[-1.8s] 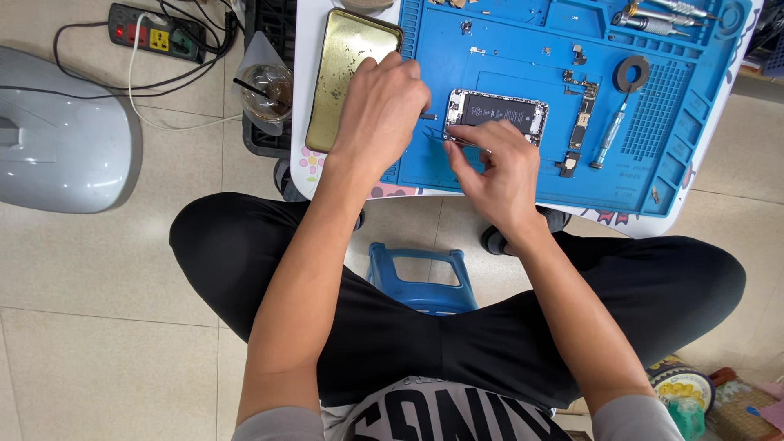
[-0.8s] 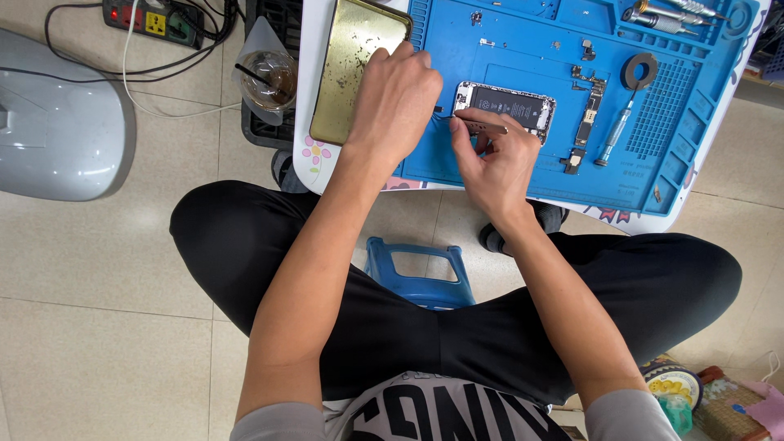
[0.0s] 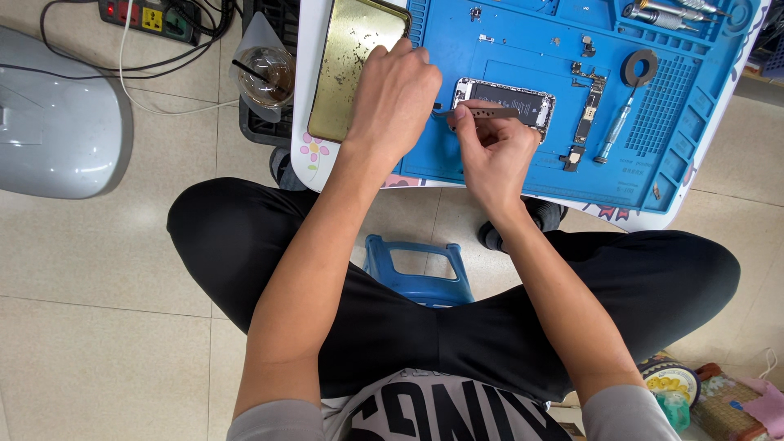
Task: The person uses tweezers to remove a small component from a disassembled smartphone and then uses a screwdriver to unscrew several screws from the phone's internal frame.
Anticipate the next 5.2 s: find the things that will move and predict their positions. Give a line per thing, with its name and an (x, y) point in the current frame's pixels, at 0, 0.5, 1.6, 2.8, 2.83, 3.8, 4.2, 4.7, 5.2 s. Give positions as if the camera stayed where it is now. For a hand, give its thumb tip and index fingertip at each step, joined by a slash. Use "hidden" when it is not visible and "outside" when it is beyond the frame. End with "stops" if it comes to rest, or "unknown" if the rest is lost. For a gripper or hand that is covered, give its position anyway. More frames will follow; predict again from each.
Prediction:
metal tweezers: (481, 113) (472, 124) (489, 107) (477, 141) (478, 141) (480, 138) (472, 141) (479, 133) (479, 123)
left hand: (410, 85)/(417, 100) (406, 89)/(418, 100) (405, 94)/(415, 103) (429, 104)/(431, 107) (425, 101)/(429, 107) (412, 80)/(414, 94) (430, 91)/(426, 80) (441, 76)/(434, 64) (432, 83)/(431, 77)
right hand: (460, 106)/(456, 111) (453, 117)/(455, 110) (467, 103)/(464, 104) (458, 136)/(458, 128) (459, 135)/(460, 127) (462, 132)/(461, 125) (455, 135)/(454, 129) (463, 125)/(463, 118) (465, 116)/(462, 111)

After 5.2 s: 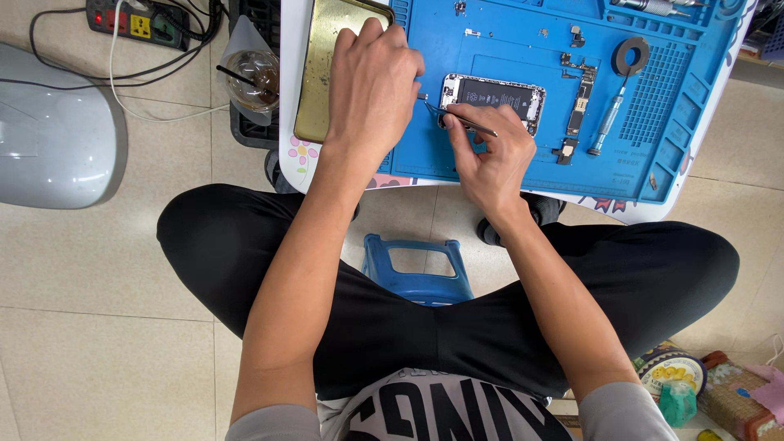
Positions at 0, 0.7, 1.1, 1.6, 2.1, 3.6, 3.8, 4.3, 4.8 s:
metal tweezers: (464, 121) (465, 124) (465, 122) (457, 139) (442, 152) (444, 120) stops
left hand: (417, 82)/(415, 75) (419, 90)/(415, 82) (420, 91)/(416, 79) (419, 90)/(415, 79) (408, 79)/(416, 82) (400, 62)/(415, 68) (399, 65)/(416, 72) (407, 76)/(415, 69) (397, 78)/(413, 88)
right hand: (450, 114)/(448, 110) (451, 118)/(449, 113) (450, 115)/(450, 111) (436, 133)/(434, 130) (423, 146)/(423, 142) (428, 112)/(426, 107) stops

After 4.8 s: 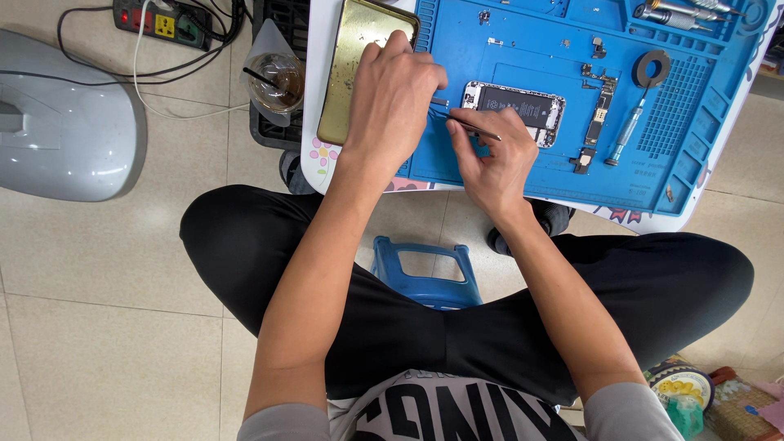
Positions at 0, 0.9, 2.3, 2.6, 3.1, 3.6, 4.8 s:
metal tweezers: (469, 126) (511, 184) (495, 189) (497, 190) (499, 190) (495, 188) (496, 177)
left hand: (420, 85)/(436, 94) (427, 81)/(448, 93) (433, 86)/(449, 88) (429, 90)/(448, 87) (431, 88)/(449, 88) (434, 88)/(447, 89) (451, 91)/(446, 90)
right hand: (452, 120)/(452, 112) (493, 178)/(486, 175) (473, 183)/(474, 180) (477, 186)/(478, 180) (477, 185)/(478, 181) (474, 182)/(475, 179) (475, 170)/(475, 168)

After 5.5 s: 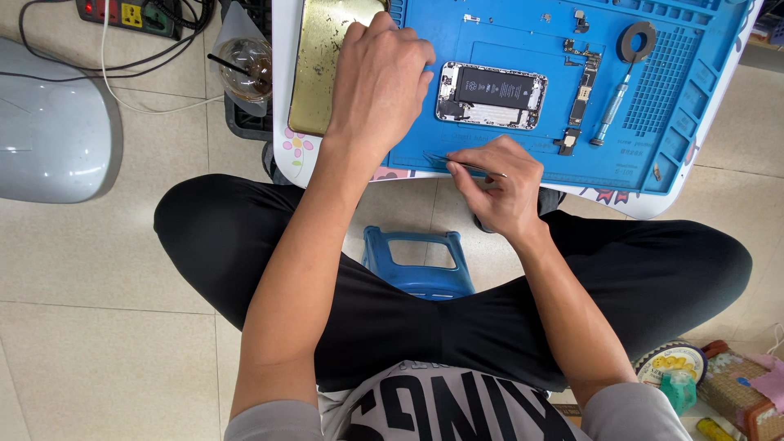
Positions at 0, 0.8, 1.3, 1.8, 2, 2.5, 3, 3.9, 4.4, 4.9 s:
metal tweezers: (472, 167) (469, 168) (469, 168) (469, 168) (468, 169) (470, 168) (470, 174) (471, 167) (449, 122) (446, 125)
left hand: (429, 74)/(424, 70) (429, 73)/(421, 73) (429, 73)/(422, 71) (429, 74)/(424, 70) (429, 73)/(423, 71) (430, 73)/(422, 72) (430, 74)/(420, 74) (431, 73)/(421, 72) (434, 44)/(416, 66) (435, 46)/(419, 67)
right hand: (449, 161)/(450, 157) (449, 161)/(448, 159) (449, 162)/(447, 159) (449, 162)/(448, 159) (450, 162)/(448, 159) (449, 162)/(449, 160) (449, 167)/(448, 163) (449, 160)/(448, 157) (429, 111)/(428, 107) (425, 117)/(426, 113)

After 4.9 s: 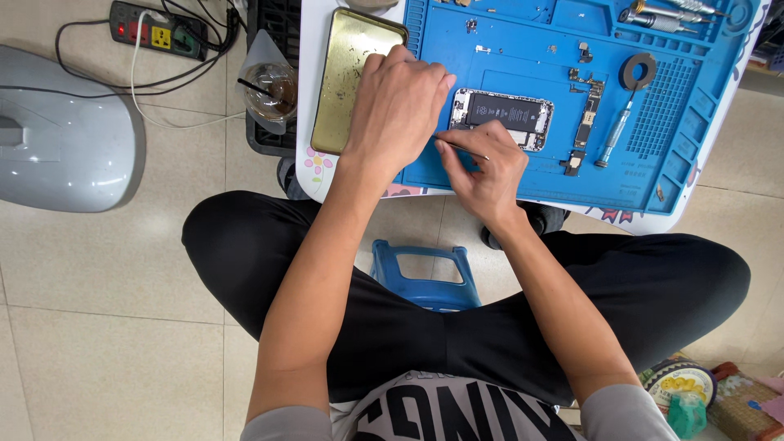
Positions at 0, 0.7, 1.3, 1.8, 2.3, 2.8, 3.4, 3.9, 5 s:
metal tweezers: (459, 147) (472, 153) (491, 191) (491, 187) (489, 192) (488, 195) (474, 156) (463, 148) (464, 147)
left hand: (450, 75)/(435, 93) (451, 79)/(436, 93) (454, 80)/(437, 94) stops
right hand: (440, 140)/(441, 136) (455, 146)/(452, 141) (471, 188)/(472, 182) (471, 184)/(470, 180) (469, 189)/(468, 183) (468, 191)/(468, 186) (457, 149)/(454, 144) (445, 140)/(443, 137) (445, 142)/(444, 137)

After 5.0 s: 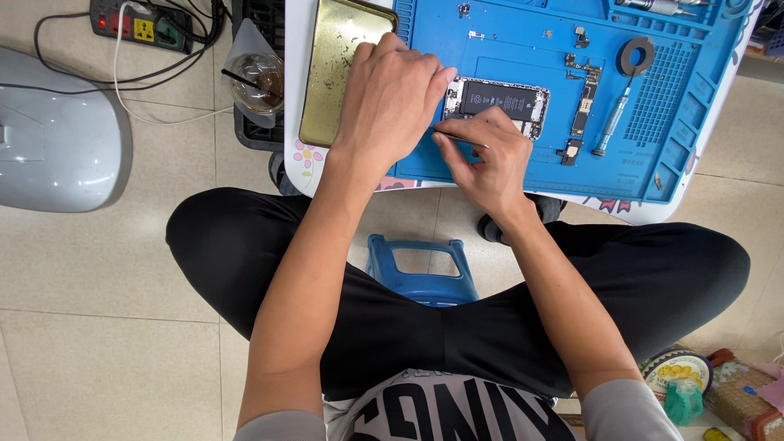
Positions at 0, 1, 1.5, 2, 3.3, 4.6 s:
metal tweezers: (457, 137) (499, 181) (497, 178) (456, 153) (513, 182) (506, 180)
right hand: (438, 132)/(437, 126) (478, 177)/(479, 171) (475, 174)/(476, 170) (435, 148)/(434, 143) (491, 180)/(491, 172) (488, 174)/(485, 170)

